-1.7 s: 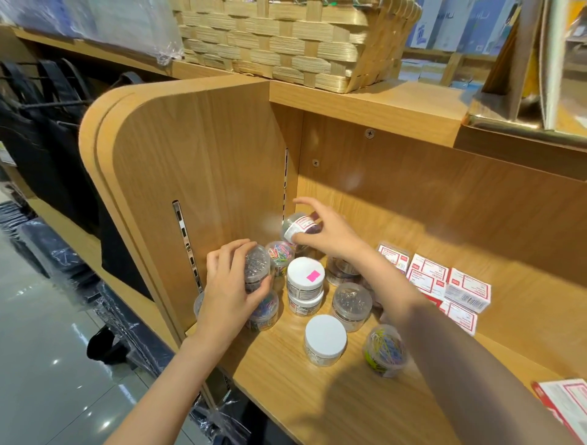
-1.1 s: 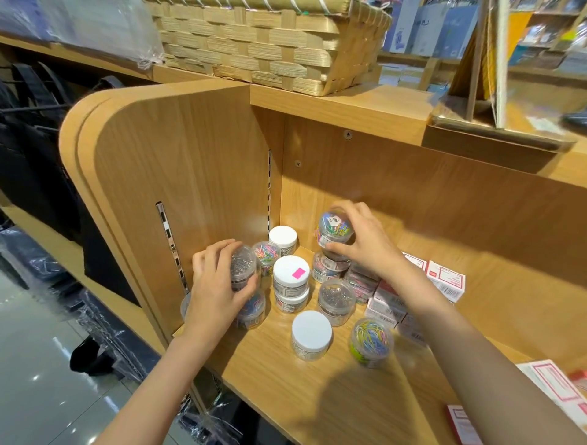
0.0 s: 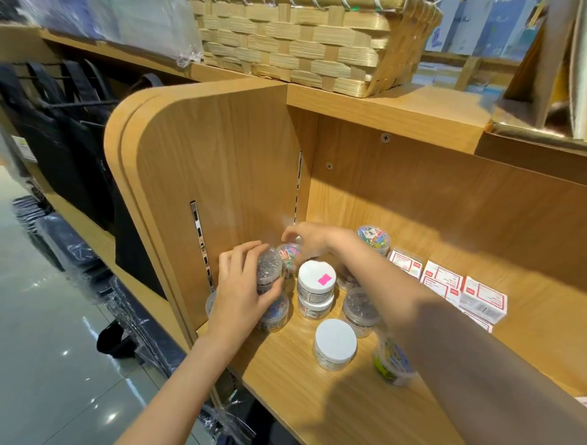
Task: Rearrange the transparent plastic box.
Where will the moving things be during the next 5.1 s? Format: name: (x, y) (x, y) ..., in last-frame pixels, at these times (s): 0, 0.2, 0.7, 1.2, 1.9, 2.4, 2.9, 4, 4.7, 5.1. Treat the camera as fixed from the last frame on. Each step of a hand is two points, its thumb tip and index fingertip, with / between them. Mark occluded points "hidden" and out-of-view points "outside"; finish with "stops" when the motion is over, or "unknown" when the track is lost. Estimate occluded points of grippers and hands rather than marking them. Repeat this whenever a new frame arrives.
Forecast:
clear tub of multicoloured clips: (372, 242) (372, 242) hidden hidden (363, 243) (323, 245) (329, 248) (337, 243) stops
clear tub of pink push pins: (288, 256) (289, 255) (328, 248) (323, 248) (333, 264) stops
white-lidded jar with pink sticker: (316, 281) (316, 281) (316, 281) (316, 281) (316, 281) (316, 281) (316, 281) (318, 283) (312, 230) (312, 230)
white-lidded jar with pink sticker: (315, 306) (315, 306) (315, 306) (315, 306) (315, 306) (315, 306) (315, 306) (315, 306) (315, 306) (312, 291)
right hand: (289, 268)/(283, 239) (290, 270)/(284, 243) (330, 260)/(317, 231) (324, 259)/(323, 243) (352, 253)/(339, 229) (324, 252)/(303, 224) (337, 267)/(310, 244) (314, 304)/(306, 269) (310, 242)/(313, 232) (312, 305)/(313, 278)

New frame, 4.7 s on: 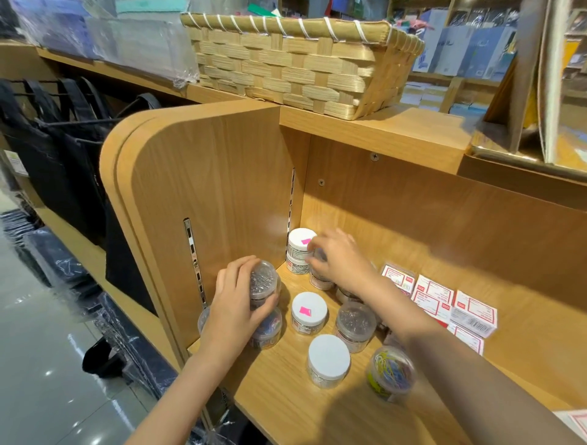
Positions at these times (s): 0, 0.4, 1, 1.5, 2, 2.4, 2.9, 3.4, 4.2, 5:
white-lidded jar with pink sticker: (309, 312) (306, 306) (286, 280) stops
plain white-lidded jar: (328, 360) (328, 360) (328, 360) (299, 258) (285, 258) stops
clear tub of silver pins: (262, 283) (262, 282) (262, 283) (261, 283) (284, 281) (313, 311) (305, 326) (302, 319) (262, 265) (262, 265)
stacked pair of clear tubs of silver pins: (355, 326) (355, 326) (355, 326) (355, 326) (355, 326) (359, 336) (318, 295) (307, 291) (267, 244) (233, 295)
clear tub of silver clips: (204, 320) (204, 320) (204, 320) (204, 320) (204, 320) (204, 320) (222, 318) (236, 317) (236, 313) (238, 328)
left hand: (276, 293)/(260, 257) (276, 294)/(260, 259) (275, 294)/(260, 259) (276, 295)/(260, 259) (297, 299)/(279, 256) (326, 328)/(314, 279) (256, 333)/(247, 312) (240, 338)/(242, 306) (231, 333)/(230, 319) (232, 342)/(226, 324)
right hand: (303, 256)/(306, 246) (305, 320)/(307, 292) (329, 368)/(314, 323) (291, 273)/(302, 235) (326, 269)/(314, 260) (358, 344)/(343, 304) (310, 305)/(300, 258) (297, 319)/(305, 267) (255, 261)/(266, 225) (266, 332)/(277, 309)

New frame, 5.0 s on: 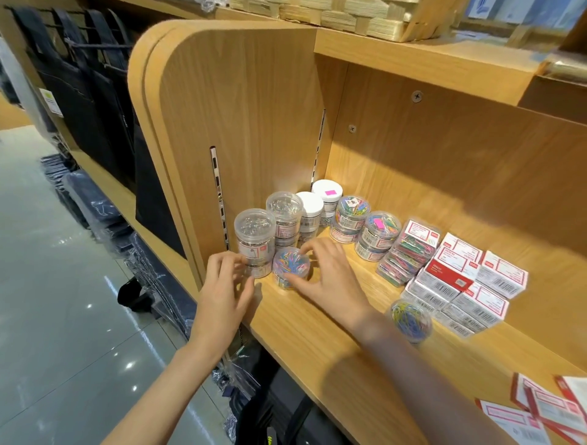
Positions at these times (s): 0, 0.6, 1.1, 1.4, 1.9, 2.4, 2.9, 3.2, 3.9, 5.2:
white-lidded jar with pink sticker: (308, 230) (308, 230) (308, 230) (308, 230) hidden hidden hidden hidden (306, 232) (322, 182)
plain white-lidded jar: (309, 208) (309, 208) (309, 208) (309, 208) (309, 208) (309, 208) (309, 208) (309, 208) (309, 208) (330, 162)
clear tub of blue push pins: (291, 267) (337, 244) (333, 248) (336, 256) (330, 232) (355, 204) (359, 193) stops
paper clip tub with yellow-green label: (409, 321) (409, 321) (409, 321) (412, 322) (396, 199) (389, 211) stops
left hand: (251, 279)/(247, 261) (289, 286)/(293, 267) (333, 268)/(333, 232) (338, 269)/(335, 244) (335, 245)/(330, 219) (357, 215)/(352, 191) (353, 218)/(360, 179) (315, 256)/(322, 225) (262, 273)/(243, 247) (268, 262)/(248, 237)
right hand: (285, 273)/(297, 253) (325, 257)/(342, 241) (387, 291)/(394, 280) (397, 342)/(396, 303) (377, 218)/(392, 192) (388, 221)/(394, 200) (394, 210)/(394, 197) (350, 222)/(342, 197) (305, 240)/(299, 197) (317, 186)/(324, 149)

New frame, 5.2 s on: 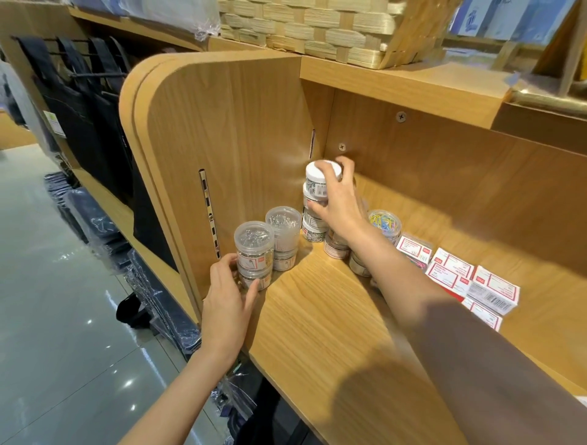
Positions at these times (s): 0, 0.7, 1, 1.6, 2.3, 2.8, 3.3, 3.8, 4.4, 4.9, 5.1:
clear tub of silver pins: (283, 223) (303, 210) stops
stacked pair of clear tubs of silver pins: (254, 248) (276, 233) stops
clear tub of silver clips: (256, 280) (277, 263) stops
short stack of clear tubs of silver pins: (284, 256) (303, 240) stops
paper clip tub with yellow-green label: (383, 226) (377, 227) (374, 228) (372, 231) (373, 233) (370, 235) (367, 238) (339, 233) (325, 229) stops
coloured clip tub with pink sticker: (371, 249) (371, 249) (371, 249) (371, 249) (371, 255) (366, 256) (365, 261) (337, 255) (324, 252) stops
coloured pin tub with pink sticker: (359, 267) (359, 267) (359, 267) (359, 267) (362, 270) (358, 273) (344, 268) (319, 259) (320, 267) stops
left hand: (260, 280)/(240, 255) (283, 261)/(261, 237) (277, 264)/(259, 237) (329, 284)/(318, 255) (368, 267)/(353, 244) (368, 276)/(348, 248) (361, 278)/(337, 254) (324, 269)/(311, 250) (314, 273)/(308, 244) (304, 284)/(306, 253) (303, 292)/(306, 255)
right hand: (308, 203)/(315, 167) (386, 249)/(377, 220) (391, 252)/(374, 210) (371, 255)/(372, 214) (365, 248)/(376, 214) (355, 254)/(372, 215) (362, 261)/(365, 217) (343, 258)/(338, 213) (335, 256)/(334, 216) (322, 274)/(343, 231) (317, 274)/(335, 254)

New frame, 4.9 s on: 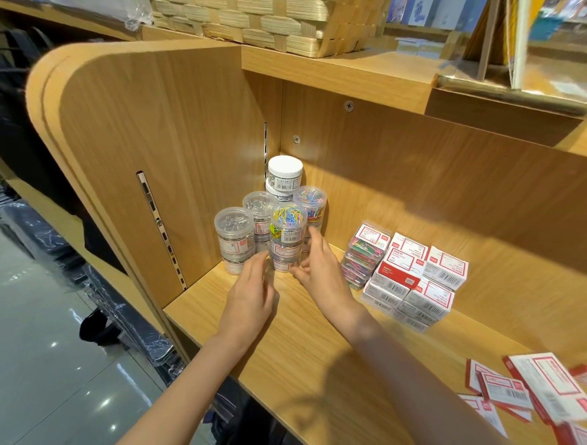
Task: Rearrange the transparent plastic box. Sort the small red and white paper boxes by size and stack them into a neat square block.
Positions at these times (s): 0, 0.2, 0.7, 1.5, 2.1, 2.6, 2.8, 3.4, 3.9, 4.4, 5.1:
stack of clear rectangular clip boxes: (364, 254) (364, 254) (364, 254) (364, 254) (364, 254) (365, 259) (357, 254) (331, 240) (334, 232) stops
block of small red and white boxes: (410, 290) (410, 290) (410, 290) (410, 290) (410, 290) (418, 294) (409, 291) (379, 275) stops
small white and red paper box: (446, 268) (446, 268) (446, 268) (446, 268) (446, 268) (440, 267) (431, 261) (401, 248) (406, 247) stops
small paper box with red side: (400, 268) (400, 268) (400, 268) (400, 268) (400, 268) (397, 265) (388, 261) (359, 247) stops
small white and red paper box: (409, 247) (409, 247) (409, 247) (409, 247) (409, 247) (403, 244) (394, 240) (367, 229) stops
left hand: (269, 281)/(268, 250) (269, 290)/(269, 252) (230, 283)/(221, 260) (231, 274)/(225, 256) (350, 292)/(330, 244) (352, 291)/(345, 242) (350, 285)/(340, 238) (325, 283)/(314, 244) (322, 287)/(316, 245) (331, 278)/(334, 253) (342, 272)/(348, 237)
right hand: (287, 269)/(304, 224) (283, 269)/(300, 248) (287, 246)/(304, 211) (290, 255)/(302, 202) (420, 308)/(464, 256) (407, 314)/(459, 259) (397, 309)/(448, 255) (368, 294)/(419, 239) (389, 269)/(407, 238) (357, 256)/(360, 236) (407, 265)/(411, 245)

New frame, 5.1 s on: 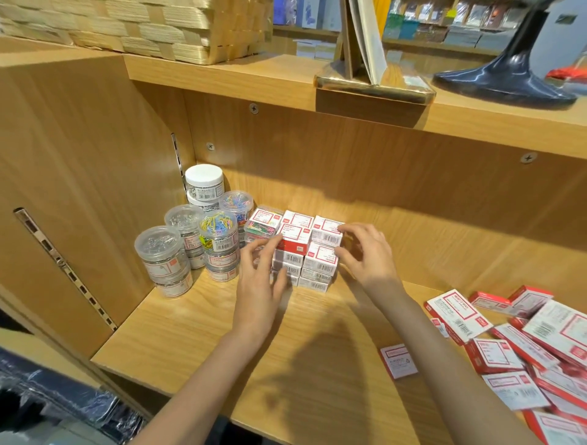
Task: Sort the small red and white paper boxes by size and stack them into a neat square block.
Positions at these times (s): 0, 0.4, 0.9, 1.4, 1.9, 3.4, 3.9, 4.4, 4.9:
small white and red paper box: (327, 231) (327, 230) (328, 232) (369, 245) (355, 269) stops
small paper box with red side: (293, 239) (293, 239) (294, 239) (295, 239) (334, 301) hidden hidden (345, 284) (348, 291)
small white and red paper box: (297, 220) (297, 220) (297, 220) (297, 220) (297, 220) (292, 224) (293, 226) (362, 254) (352, 259)
left hand: (281, 267)/(279, 232) (292, 256)/(294, 236) (305, 251)/(291, 239) (306, 252)/(293, 239) (345, 319)/(333, 299) (277, 282)/(291, 248) (273, 289)/(289, 251) (291, 289)/(299, 264) (296, 311)/(315, 269)
right hand: (336, 247)/(336, 227) (340, 241)/(334, 228) (332, 239)/(335, 234) (368, 255)/(381, 250) (374, 276)/(371, 275) (308, 234)/(298, 222) (303, 233)/(301, 227) (364, 260)/(369, 257) (350, 304)/(351, 293)

